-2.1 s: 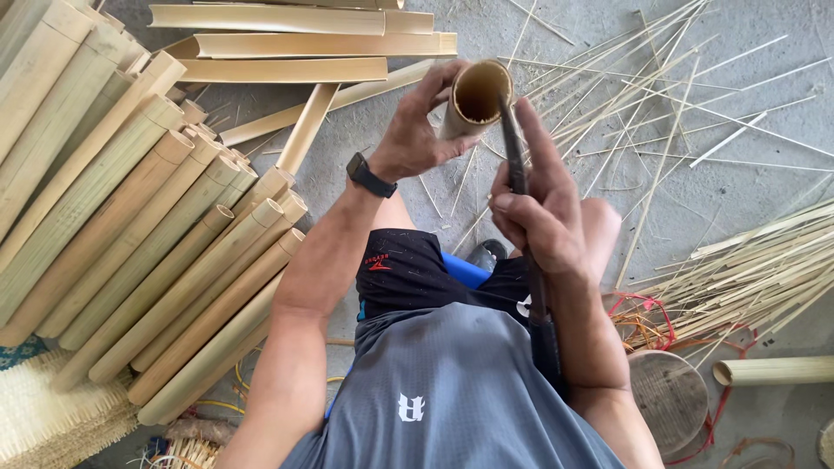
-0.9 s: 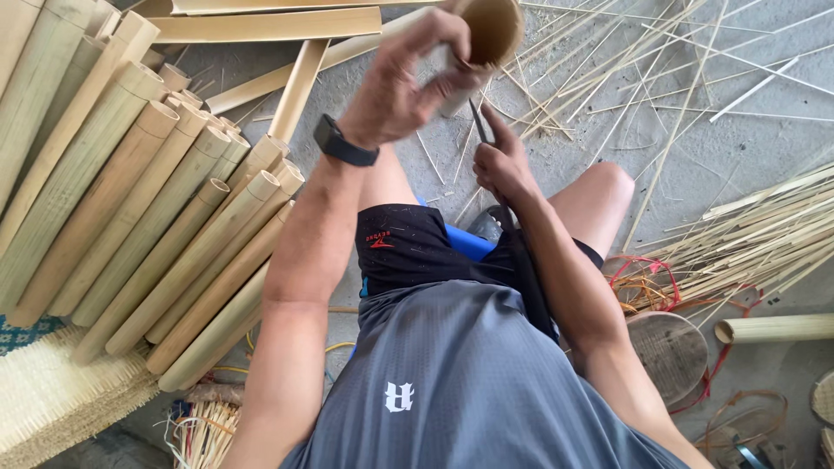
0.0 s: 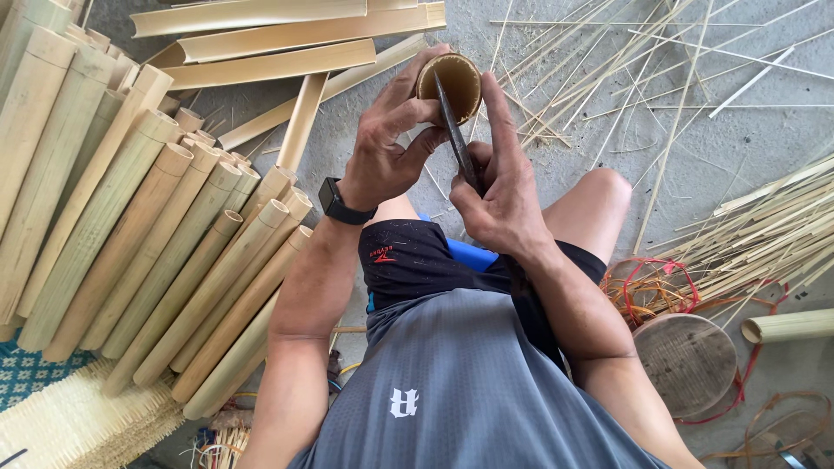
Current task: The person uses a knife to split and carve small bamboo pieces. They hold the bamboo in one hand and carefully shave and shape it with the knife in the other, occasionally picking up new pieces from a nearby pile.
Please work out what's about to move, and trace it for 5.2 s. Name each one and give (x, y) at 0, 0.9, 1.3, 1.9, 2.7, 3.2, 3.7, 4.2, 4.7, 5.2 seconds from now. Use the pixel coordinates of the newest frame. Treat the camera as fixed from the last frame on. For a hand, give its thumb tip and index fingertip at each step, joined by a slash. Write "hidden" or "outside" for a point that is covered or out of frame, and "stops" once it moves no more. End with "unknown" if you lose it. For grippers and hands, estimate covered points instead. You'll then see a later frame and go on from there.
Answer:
long dark knife: (474, 185) (479, 195) (471, 192) (471, 202) (471, 196) (473, 190) (469, 199) (487, 220) (479, 199) (476, 210)
pale hollow bamboo tube: (448, 91) (438, 108) (443, 107) (437, 115) (440, 107) (433, 99) (440, 110) (445, 123) (435, 112) (440, 118)
left hand: (453, 133)/(452, 108) (447, 148)/(436, 129) (460, 143)/(457, 116) (448, 156)/(438, 138) (449, 148)/(442, 126) (441, 144)/(431, 128) (453, 145)/(449, 121) (458, 154)/(447, 134) (444, 151)/(434, 133) (449, 157)/(439, 140)
right hand: (467, 183)/(500, 81) (474, 201)/(488, 105) (467, 195)/(494, 91) (460, 199)/(478, 98) (465, 199)/(489, 93) (456, 178)/(466, 98) (466, 201)/(486, 94) (471, 205)/(489, 93) (472, 204)/(480, 114) (468, 209)/(482, 101)

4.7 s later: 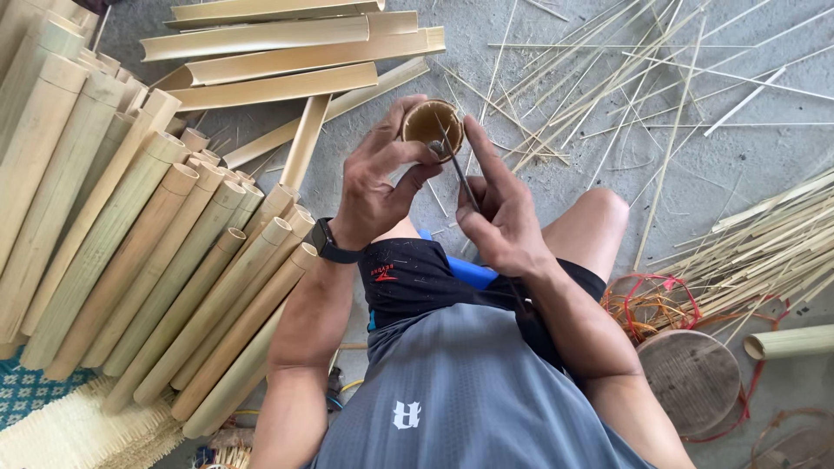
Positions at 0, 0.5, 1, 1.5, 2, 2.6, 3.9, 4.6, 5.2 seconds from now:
right hand: (471, 219)/(478, 131) (466, 226)/(478, 121) (461, 214)/(470, 129) (468, 228)/(486, 124) (465, 202)/(478, 119) (469, 224)/(490, 122) (458, 215)/(477, 112) (468, 216)/(491, 118) (452, 196)/(451, 133)

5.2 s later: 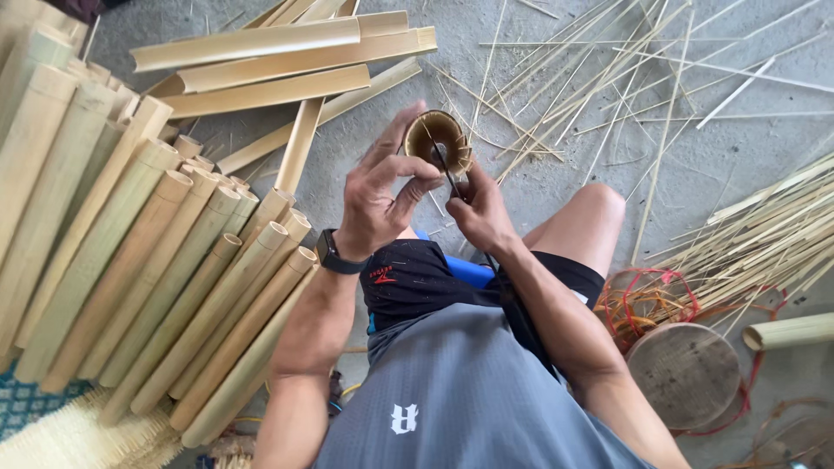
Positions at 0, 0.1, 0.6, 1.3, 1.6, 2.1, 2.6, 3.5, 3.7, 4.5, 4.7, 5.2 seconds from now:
long dark knife: (469, 219) (473, 214) (471, 223) (482, 237) (473, 206) (470, 220) (478, 211) (474, 222) (484, 242) (480, 224) (482, 231) (482, 215)
pale hollow bamboo tube: (437, 143) (429, 134) (440, 140) (445, 148) (433, 117) (442, 135) (439, 122) (443, 140) (444, 155) (451, 138) (449, 142) (443, 133)
left hand: (444, 174)/(434, 162) (441, 173)/(433, 160) (449, 175)/(444, 160) (453, 179)/(447, 163) (440, 160)/(435, 149) (448, 165)/(438, 154) (446, 158)/(439, 149) (452, 173)/(440, 162) (450, 177)/(440, 169) (457, 172)/(452, 156) (459, 178)/(448, 164) (445, 171)/(441, 160)
right hand: (449, 197)/(448, 135) (458, 202)/(462, 134) (469, 226)/(487, 121) (465, 228)/(485, 121) (459, 195)/(466, 114) (467, 219)/(488, 120) (455, 198)/(464, 121) (469, 228)/(487, 123) (465, 230)/(484, 126) (473, 224)/(495, 120) (475, 233)/(497, 125) (473, 214)/(486, 134)

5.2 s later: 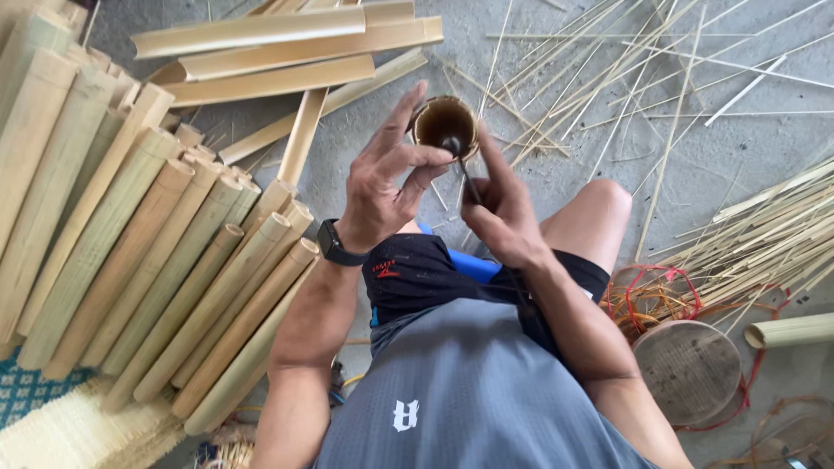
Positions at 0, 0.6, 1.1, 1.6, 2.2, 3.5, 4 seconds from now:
left hand: (446, 168)/(442, 156) (461, 165)/(454, 152) (456, 163)/(450, 152) (463, 169)/(455, 153) (455, 172)/(437, 157) (446, 161)/(435, 147) (458, 166)/(448, 150)
right hand: (473, 211)/(487, 130) (479, 223)/(505, 119) (471, 204)/(478, 122) (478, 219)/(501, 118) (469, 205)/(474, 129) (462, 200)/(469, 113) (472, 221)/(493, 118)

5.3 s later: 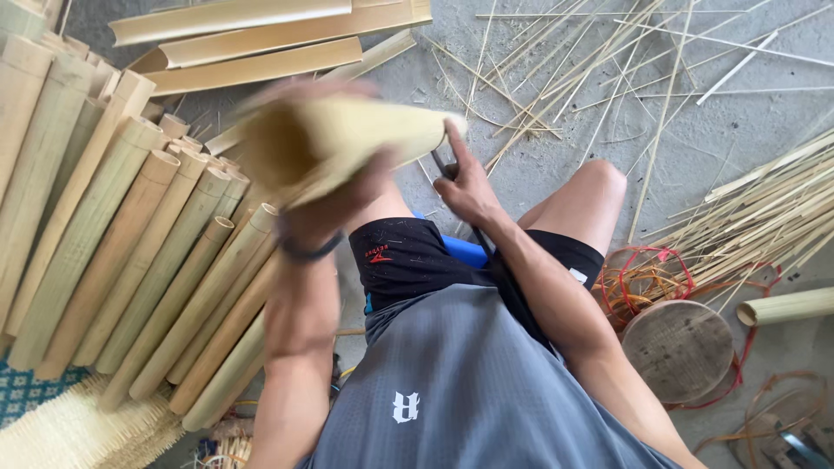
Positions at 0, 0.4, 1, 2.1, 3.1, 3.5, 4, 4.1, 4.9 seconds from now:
long dark knife: (467, 212) (526, 227) (527, 213) (478, 215) (507, 240) (505, 238) (506, 240) (508, 241) (522, 232)
pale hollow bamboo tube: (358, 141) (373, 128) (392, 112) (423, 124) (436, 131) hidden hidden hidden hidden
right hand: (449, 181)/(458, 114) (505, 180)/(526, 139) (499, 180)/(513, 131) (463, 203)/(472, 126) (479, 214)/(494, 183) (475, 214)/(486, 185) (464, 214)/(471, 189) (464, 215)/(472, 191) (483, 207)/(489, 188)

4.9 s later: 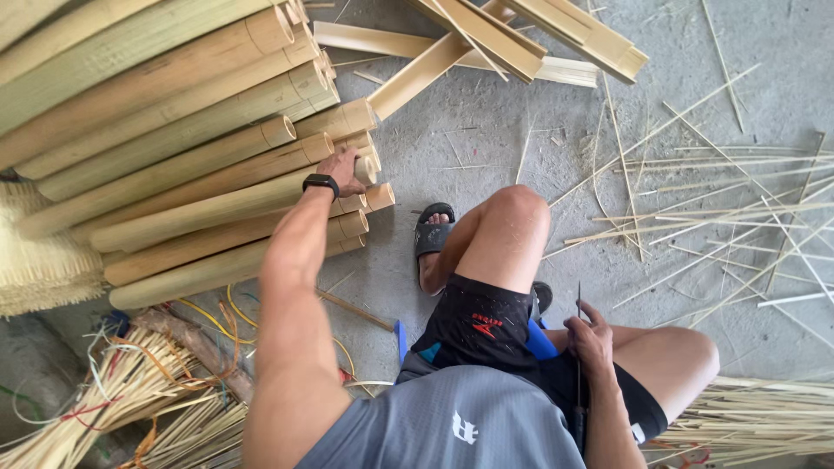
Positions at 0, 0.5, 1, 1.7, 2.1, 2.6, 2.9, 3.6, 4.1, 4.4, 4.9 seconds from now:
long dark knife: (579, 358) (560, 365) (699, 460) (704, 430) (728, 427) (671, 382) (657, 363) (692, 415) (688, 417) (666, 395) (694, 436)
tan hollow bamboo tube: (232, 206) (560, 240) (703, 248) (702, 282) (744, 287) (756, 285) (754, 268) (695, 262) (667, 262) (649, 247) (654, 249)
left hand: (383, 187)/(372, 140) (608, 361)/(727, 298) (725, 310)/(822, 238) (727, 356)/(813, 294) (743, 374)/outside (809, 398)/outside (782, 337)/(814, 328) (734, 365)/(759, 355) (700, 364)/(731, 360) (695, 359)/(713, 349) (691, 343)/(719, 340)
right hand: (563, 312)/(572, 292) (557, 324)/(570, 297) (703, 444)/(731, 359) (695, 428)/(811, 353) (718, 425)/(819, 335) (669, 363)/(751, 284) (664, 340)/(767, 285) (682, 409)/(794, 345) (676, 408)/(822, 356) (658, 376)/(769, 308) (677, 420)/(809, 363)

